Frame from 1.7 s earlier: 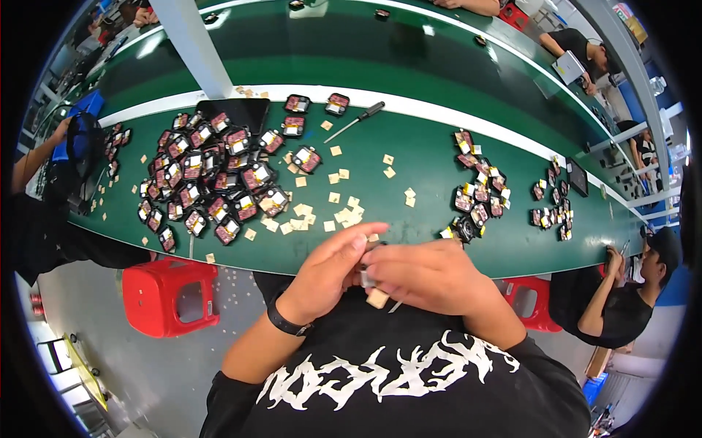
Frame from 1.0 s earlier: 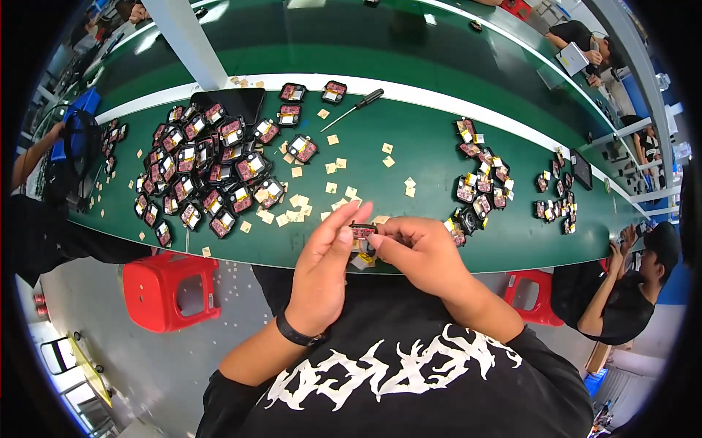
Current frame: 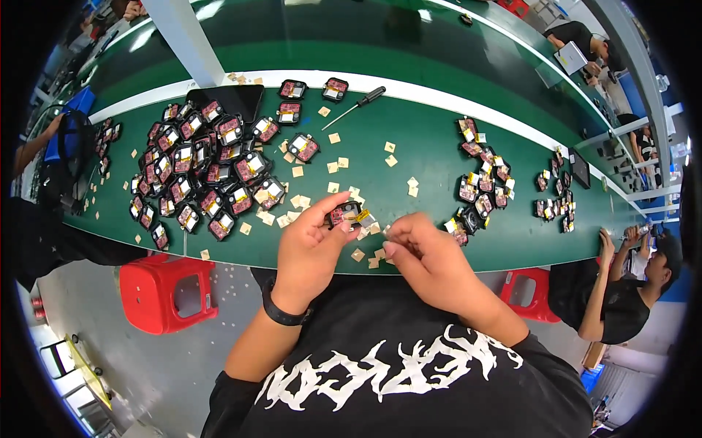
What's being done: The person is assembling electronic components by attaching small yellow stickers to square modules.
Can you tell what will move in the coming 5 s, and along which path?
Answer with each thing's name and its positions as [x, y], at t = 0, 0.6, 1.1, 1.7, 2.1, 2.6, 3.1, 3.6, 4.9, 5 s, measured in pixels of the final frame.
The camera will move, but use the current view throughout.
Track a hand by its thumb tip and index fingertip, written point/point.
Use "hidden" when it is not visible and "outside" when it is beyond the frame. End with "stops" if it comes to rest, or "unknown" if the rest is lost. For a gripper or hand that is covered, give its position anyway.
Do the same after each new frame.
metal tweezers: [386, 232] [368, 229] [378, 239] [384, 222] [385, 222] [384, 224] [379, 221] stops
left hand: [347, 224]/[347, 195] [346, 227]/[350, 201] [337, 224]/[347, 201] [344, 236]/[348, 207] [347, 236]/[352, 211] [348, 238]/[353, 212] [344, 229]/[345, 206] [344, 232]/[344, 212] stops
right hand: [390, 249]/[394, 236] [372, 238]/[382, 238] [371, 248]/[386, 242] [368, 227]/[375, 215] [362, 228]/[371, 227] [363, 225]/[367, 220] [378, 230]/[382, 219] [370, 233]/[375, 231] [368, 231]/[369, 223] [368, 232]/[368, 225]

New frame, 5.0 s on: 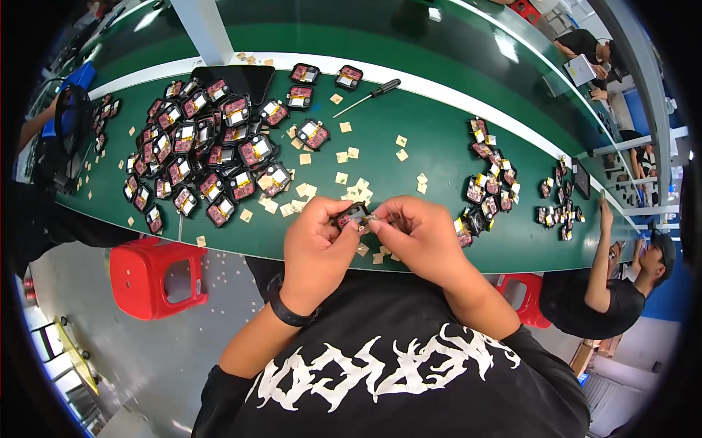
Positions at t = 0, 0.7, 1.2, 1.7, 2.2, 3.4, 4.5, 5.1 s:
metal tweezers: [383, 219] [384, 212] [389, 206] hidden hidden hidden [450, 150] [426, 201]
black module with red circuit board: [352, 218] [350, 217] [346, 220] [363, 235] [374, 262] [349, 263] hidden hidden
black module with red circuit board: [478, 129] [478, 129] [478, 129] [478, 129] [478, 129] [478, 129] [428, 155] [388, 229]
left hand: [354, 223]/[349, 208] [351, 225]/[352, 211] [346, 228]/[346, 211] [355, 248]/[363, 221] [360, 279]/[378, 235] [348, 268]/[360, 246] [194, 114]/[167, 102] [382, 227]/[390, 210]
right hand: [374, 227]/[375, 219] [361, 226]/[365, 217] [353, 217]/[365, 213] [371, 235]/[374, 233] [387, 264]/[389, 259] [397, 246]/[398, 240] [438, 166]/[436, 151] [409, 224]/[402, 198]

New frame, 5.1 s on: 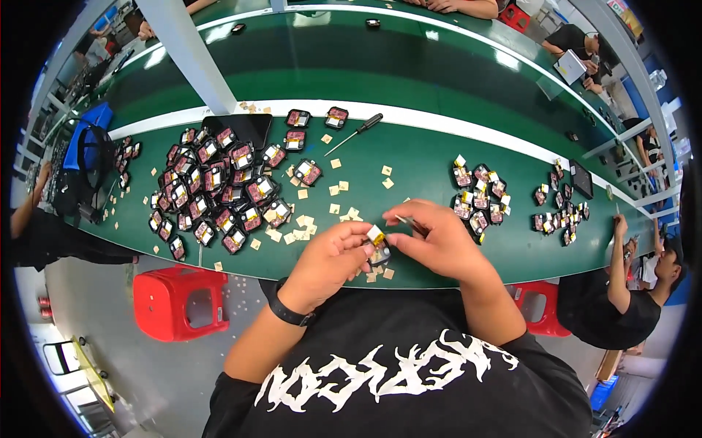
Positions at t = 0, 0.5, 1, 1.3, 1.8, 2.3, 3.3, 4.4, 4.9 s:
metal tweezers: [409, 223] [393, 232] [379, 239] [380, 241] [393, 238] [390, 240] hidden hidden hidden
black module with red circuit board: [376, 251] [361, 228] [360, 232] [365, 234] [361, 240] [359, 241] [362, 236] [362, 248] [369, 274]
left hand: [372, 250]/[380, 234] [356, 235]/[352, 219] [356, 239]/[357, 222] [359, 242]/[363, 223] [356, 243]/[365, 221] [362, 245]/[371, 227] [360, 247]/[366, 230] [363, 255]/[369, 233] [355, 294]/[374, 250]
right hand: [395, 245]/[387, 223] [407, 237]/[405, 252] [386, 251]/[387, 241] [381, 252]/[385, 244] [387, 248]/[392, 239] [378, 245]/[389, 239] [373, 241]/[373, 241] [371, 247]/[374, 247] [381, 277]/[384, 270]

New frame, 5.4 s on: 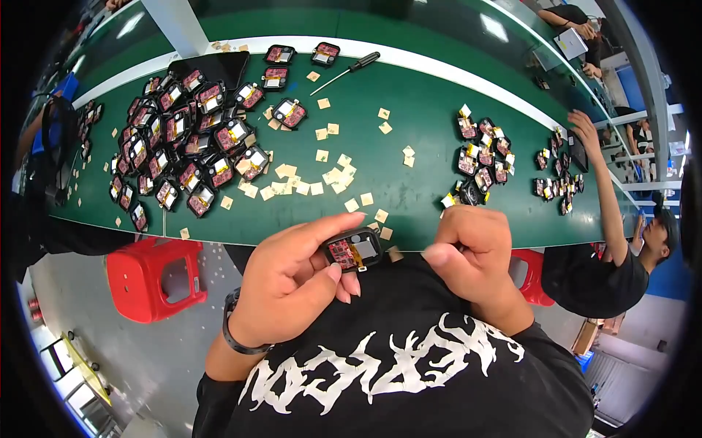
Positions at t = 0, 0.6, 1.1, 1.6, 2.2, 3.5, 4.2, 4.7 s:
metal tweezers: hidden hidden [407, 268] [401, 270] [399, 273] [388, 281] [425, 261] [370, 287]
left hand: [333, 271]/[359, 219] [331, 262]/[347, 212] [335, 263]/[357, 219] [336, 256]/[363, 222] [334, 256]/[360, 221] [340, 258]/[370, 230] [339, 266]/[357, 231] [331, 260]/[352, 220]
right hand: [412, 261]/[437, 248] [421, 277]/[407, 276] [432, 264]/[428, 249] [437, 258]/[425, 245] [439, 261]/[426, 247] [429, 277]/[406, 261] [425, 256]/[423, 241] [378, 264]/[363, 243]

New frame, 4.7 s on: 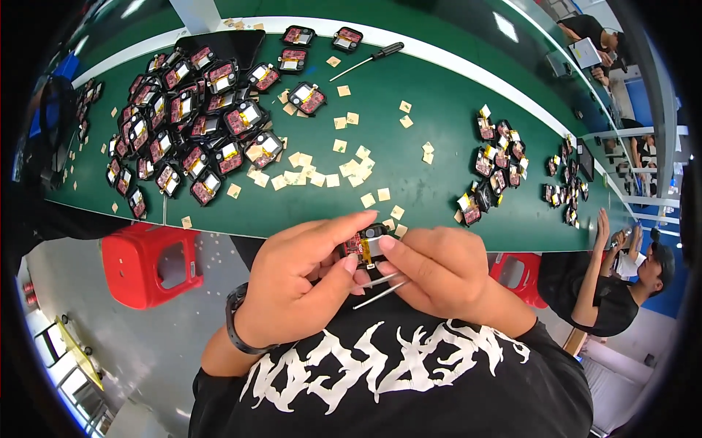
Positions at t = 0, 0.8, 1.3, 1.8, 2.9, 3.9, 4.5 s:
metal tweezers: [386, 287] [387, 316] [369, 308] [359, 281] [464, 221] [436, 230] [404, 215]
black module with red circuit board: [365, 247] [375, 258] [385, 244] [371, 229] hidden hidden hidden
black module with red circuit board: [468, 210] [468, 210] [468, 210] [468, 210] [464, 208] [384, 211] [375, 210]
left hand: [347, 258]/[372, 218] [344, 263]/[381, 224] [351, 257]/[383, 220] [340, 253]/[367, 212] [129, 73]/[117, 53] [389, 232]/[393, 177] [370, 222]/[383, 189]
right hand: [394, 263]/[383, 242] [393, 276]/[384, 268] [388, 274]/[373, 256] [376, 256]/[367, 250] [456, 227]/[473, 204] [430, 245]/[425, 227] [410, 224]/[423, 224]

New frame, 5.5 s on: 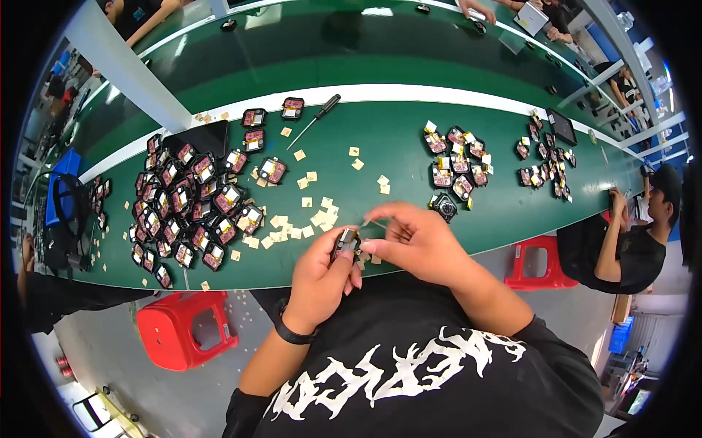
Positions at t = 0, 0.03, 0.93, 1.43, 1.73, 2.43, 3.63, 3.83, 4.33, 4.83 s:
metal tweezers: [380, 226] [381, 228] [386, 244] [385, 240] [380, 227] [377, 239] [398, 294] [391, 297] [384, 314] [386, 323]
black module with red circuit board: [347, 244] [348, 245] [354, 249] [347, 247] [353, 251] [350, 266] [347, 293] [348, 294] [350, 299] [353, 306]
pale yellow square sticker backing: hidden hidden [366, 244] [367, 238] [363, 215] hidden hidden hidden hidden hidden
left hand: [346, 252]/[356, 229] [348, 253]/[358, 230] [353, 257]/[363, 229] [351, 259]/[357, 223] [351, 265]/[360, 222] [354, 275]/[358, 260] [339, 307]/[360, 265] [340, 308]/[360, 266] [338, 312]/[362, 274] [339, 316]/[365, 279]
right hand: [373, 239]/[378, 232] [370, 241]/[373, 230] [367, 255]/[368, 250] [362, 250]/[360, 241] [357, 246]/[365, 241] [356, 261]/[369, 261] [404, 304]/[421, 281] [409, 296]/[413, 281] [402, 303]/[407, 295] [405, 305]/[414, 307]

